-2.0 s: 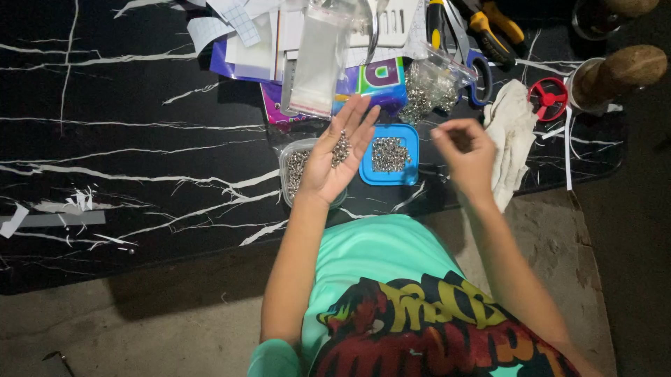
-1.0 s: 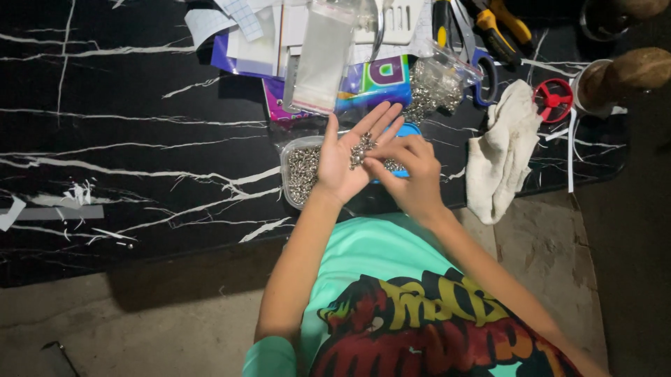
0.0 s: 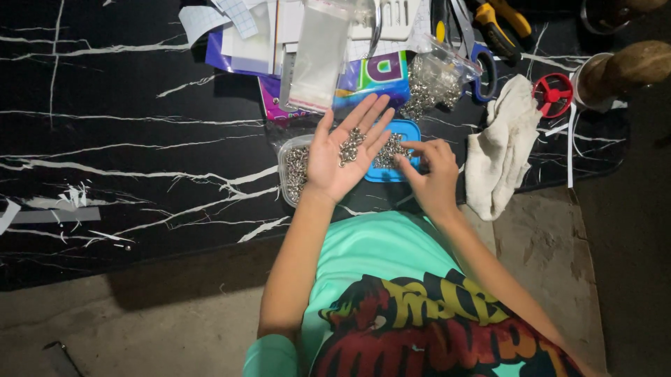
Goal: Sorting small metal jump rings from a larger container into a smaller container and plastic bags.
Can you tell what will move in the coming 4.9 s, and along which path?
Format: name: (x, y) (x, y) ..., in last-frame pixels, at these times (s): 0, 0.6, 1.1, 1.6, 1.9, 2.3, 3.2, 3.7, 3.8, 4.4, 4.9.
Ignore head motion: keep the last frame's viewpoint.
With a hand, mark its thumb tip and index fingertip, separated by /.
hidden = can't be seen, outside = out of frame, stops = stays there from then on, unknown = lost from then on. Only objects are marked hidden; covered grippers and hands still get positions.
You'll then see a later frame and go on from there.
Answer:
handful of metal jump rings: (350, 147) (365, 148) (349, 143) (353, 143) (358, 142) (365, 143) (357, 142) (360, 141) (361, 142) (347, 139) (354, 139)
left hand: (330, 107)/(375, 95) (343, 109)/(393, 103) (326, 106)/(373, 93) (331, 104)/(378, 93) (335, 104)/(385, 95) (334, 105)/(395, 94) (328, 105)/(383, 93) (330, 104)/(386, 93) (333, 103)/(389, 93) (319, 103)/(371, 89) (327, 103)/(378, 91)
right hand: (398, 160)/(405, 146) (370, 167)/(377, 157) (407, 149)/(412, 145) (408, 150)/(410, 144) (398, 151)/(402, 145) (372, 157)/(381, 144) (396, 152)/(398, 143) (365, 162)/(371, 147) (366, 160)/(372, 148) (418, 143)/(424, 142) (416, 147)/(424, 146)

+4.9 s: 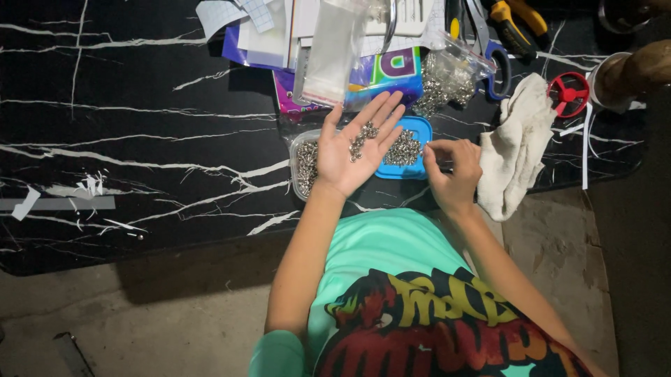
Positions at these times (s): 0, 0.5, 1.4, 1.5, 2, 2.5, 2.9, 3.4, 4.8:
handful of metal jump rings: (363, 139) (361, 140) (376, 140) (375, 141) (367, 140) (382, 138) (378, 139) (374, 138) (372, 138)
left hand: (338, 103)/(388, 92) (340, 104)/(386, 93) (350, 104)/(403, 96) (349, 105)/(401, 95) (341, 103)/(393, 92) (358, 104)/(406, 94) (354, 104)/(406, 94) (347, 103)/(400, 93) (348, 105)/(397, 93)
right hand: (425, 149)/(432, 148) (437, 147)/(445, 145) (372, 167)/(379, 159) (373, 168)/(378, 159) (404, 158)/(406, 152) (373, 166)/(384, 154) (397, 156)/(403, 155) (410, 161)/(414, 154) (424, 152)/(424, 147)

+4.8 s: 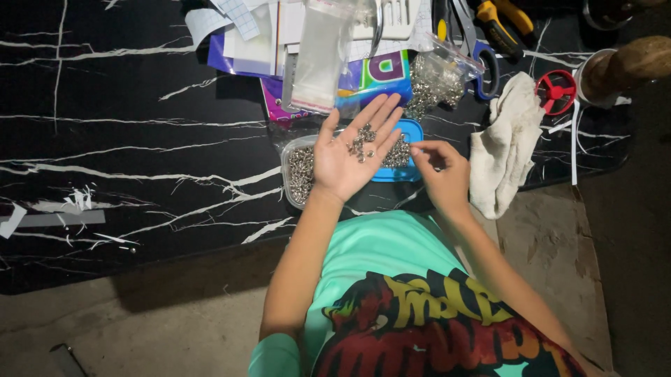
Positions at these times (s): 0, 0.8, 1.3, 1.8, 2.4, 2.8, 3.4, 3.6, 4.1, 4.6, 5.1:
handful of metal jump rings: (362, 141) (365, 142) (379, 142) (369, 139) (374, 141) (368, 136) (378, 136) (379, 134) (366, 130) (378, 129) (368, 131)
left hand: (335, 109)/(385, 95) (339, 109)/(390, 95) (355, 111)/(405, 100) (344, 110)/(391, 95) (351, 110)/(401, 99) (340, 107)/(390, 94) (345, 106)/(398, 97) (345, 107)/(397, 97) (327, 102)/(385, 90) (330, 102)/(398, 96) (326, 100)/(390, 91)
right hand: (415, 152)/(415, 147) (407, 153)/(409, 146) (377, 164)/(386, 158) (402, 154)/(407, 149) (370, 163)/(382, 153) (400, 149)/(405, 145) (368, 163)/(375, 153) (369, 162)/(373, 154) (399, 150)/(401, 144) (365, 156)/(374, 147) (411, 140)/(412, 134)

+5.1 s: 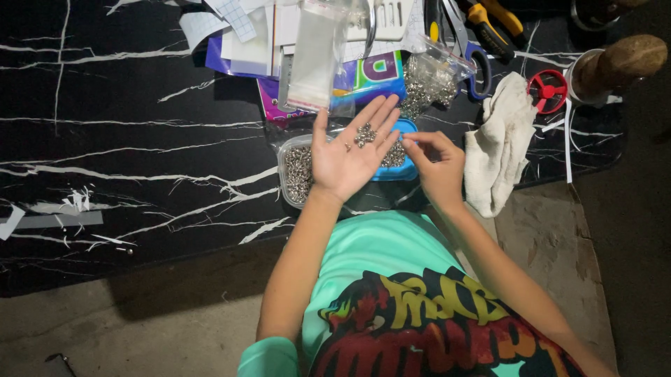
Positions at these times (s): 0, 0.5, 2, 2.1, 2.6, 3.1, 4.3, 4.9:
stack of clear plastic bags: (316, 57) (316, 57) (316, 57) (316, 57) (316, 57) (316, 57) (306, 14) (292, 31)
left hand: (322, 106)/(384, 96) (322, 109)/(384, 99) (321, 115)/(378, 102) (323, 113)/(380, 100) (303, 123)/(316, 149) (331, 163)/(331, 157) (344, 73)/(317, 55) (334, 69)/(327, 68)
right hand: (405, 144)/(406, 138) (389, 151)/(394, 142) (375, 154)/(383, 148) (388, 148)/(395, 145) (403, 155)/(405, 152) (410, 157)/(412, 154) (356, 74)/(361, 39) (325, 54)/(335, 51)

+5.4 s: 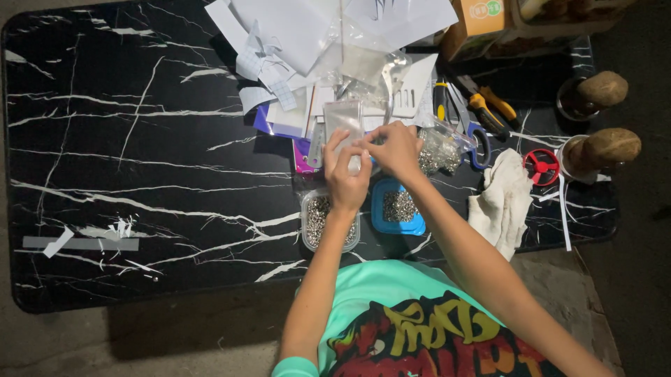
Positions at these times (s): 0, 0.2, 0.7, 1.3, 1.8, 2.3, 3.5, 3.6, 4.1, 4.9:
stack of clear plastic bags: (344, 129) (343, 130) (344, 130) (347, 130) (347, 142) stops
single clear plastic bag: hidden hidden hidden (440, 162) (445, 184) (425, 200) (430, 201) (428, 203) (429, 206) (428, 213)
left hand: (366, 154)/(361, 153) (364, 153)/(360, 152) (362, 152)/(357, 152) (372, 153)/(366, 150) (449, 165)/(449, 154) (439, 174)/(430, 169) (430, 191)/(450, 163) (432, 200)/(452, 172) (449, 209)/(459, 186) (441, 207)/(460, 177)
right hand: (359, 146)/(368, 142) (362, 144)/(370, 141) (383, 140)/(388, 139) (449, 159)/(447, 146) (455, 179)/(453, 165) (440, 201)/(437, 194) (449, 196)/(459, 172) (440, 201)/(451, 170) (451, 201)/(464, 154) (443, 205)/(448, 195)

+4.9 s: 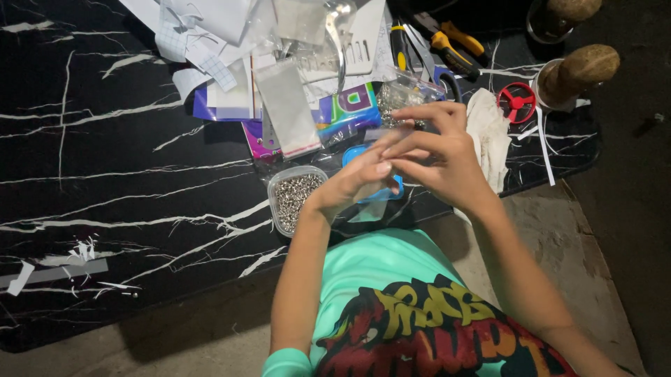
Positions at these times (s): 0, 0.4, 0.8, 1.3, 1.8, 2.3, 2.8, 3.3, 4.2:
single clear plastic bag: (377, 176) (375, 180) (384, 160) (388, 167) (386, 166) (405, 121) (404, 135) (398, 142) (359, 139)
left hand: (385, 170)/(411, 129) (393, 182)/(408, 141) (384, 169)/(403, 156) (384, 167)/(404, 158) (371, 156)/(398, 156) (381, 162)/(367, 133) (376, 171)/(369, 141) (379, 173)/(372, 143) (371, 158)/(347, 134)
right hand: (393, 165)/(396, 153) (388, 169)/(383, 144) (416, 138)/(414, 144) (411, 152)/(410, 141) (404, 156)/(402, 148) (413, 123)/(404, 132) (409, 158)/(384, 148) (395, 164)/(377, 148) (371, 184)/(362, 165)

